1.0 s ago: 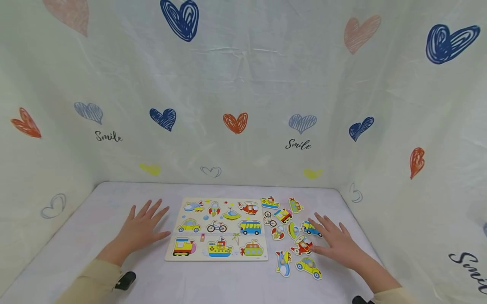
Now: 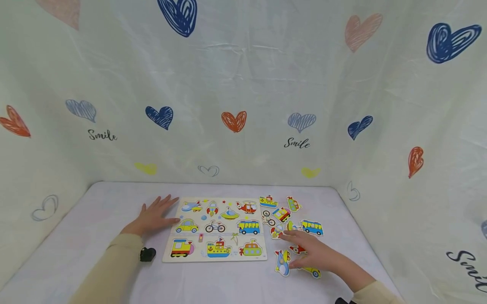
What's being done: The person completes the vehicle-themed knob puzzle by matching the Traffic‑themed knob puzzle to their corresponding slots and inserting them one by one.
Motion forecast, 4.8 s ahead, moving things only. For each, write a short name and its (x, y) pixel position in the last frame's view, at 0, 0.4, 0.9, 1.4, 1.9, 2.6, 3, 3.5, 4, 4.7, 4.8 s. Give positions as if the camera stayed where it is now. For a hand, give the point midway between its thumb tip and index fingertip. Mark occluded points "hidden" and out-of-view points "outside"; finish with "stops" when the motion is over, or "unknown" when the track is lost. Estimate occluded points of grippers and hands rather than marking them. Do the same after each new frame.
blue and white airplane puzzle piece: (282, 263) (282, 263) (282, 263) (282, 263) (277, 258) (253, 237) (234, 226) (215, 217) (200, 209) (190, 205) (189, 205)
right hand: (280, 254) (275, 265) (276, 267) (277, 266) (273, 260) (250, 237) (232, 227) (213, 217) (198, 209) (187, 205) (186, 204)

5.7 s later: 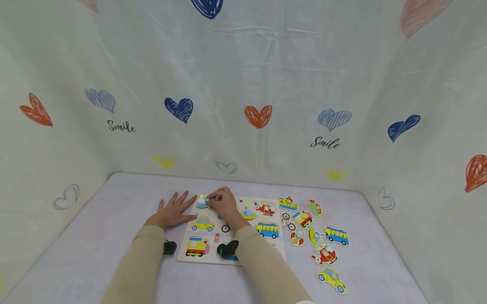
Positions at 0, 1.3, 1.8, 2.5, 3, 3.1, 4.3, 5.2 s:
right hand: (203, 202) (202, 203) (206, 197) (223, 195) (239, 200) (243, 201) (288, 236) (294, 240)

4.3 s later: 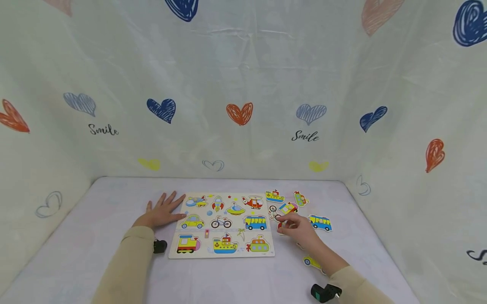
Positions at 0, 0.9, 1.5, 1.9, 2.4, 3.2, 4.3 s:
red-finned rocket puzzle piece: (283, 226) (284, 228) (284, 227) (283, 227) (279, 224) (253, 217) (230, 206)
right hand: (275, 227) (281, 230) (282, 229) (282, 229) (277, 226) (250, 219) (226, 204)

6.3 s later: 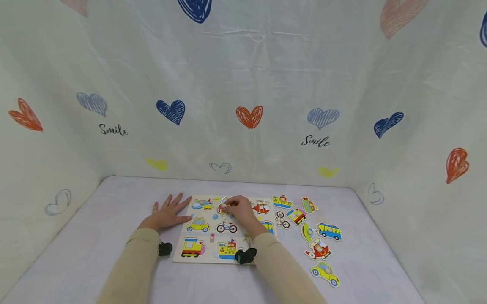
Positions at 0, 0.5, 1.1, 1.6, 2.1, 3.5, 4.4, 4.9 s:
right hand: (220, 208) (219, 210) (220, 210) (220, 210) (225, 205) (275, 223) (302, 232) (307, 234)

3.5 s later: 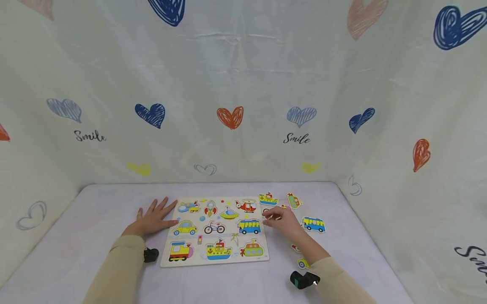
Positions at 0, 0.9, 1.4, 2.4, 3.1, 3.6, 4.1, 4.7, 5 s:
yellow flying saucer puzzle piece: (292, 227) (292, 227) (294, 228) (289, 224) (268, 220) (251, 215) (239, 215) (231, 215) (229, 214)
right hand: (261, 220) (288, 228) (292, 229) (286, 226) (264, 222) (248, 216) (236, 215) (229, 213) (227, 212)

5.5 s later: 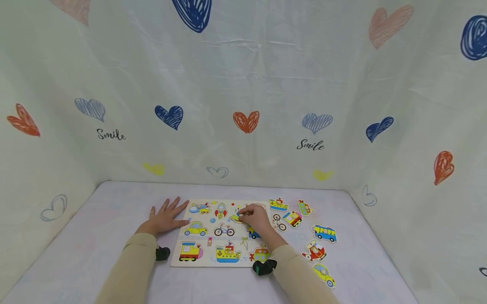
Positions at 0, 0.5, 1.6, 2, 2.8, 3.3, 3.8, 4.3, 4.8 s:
right hand: (235, 218) (235, 218) (234, 219) (234, 219) (250, 231) (270, 240) (291, 247) (310, 253) (316, 255)

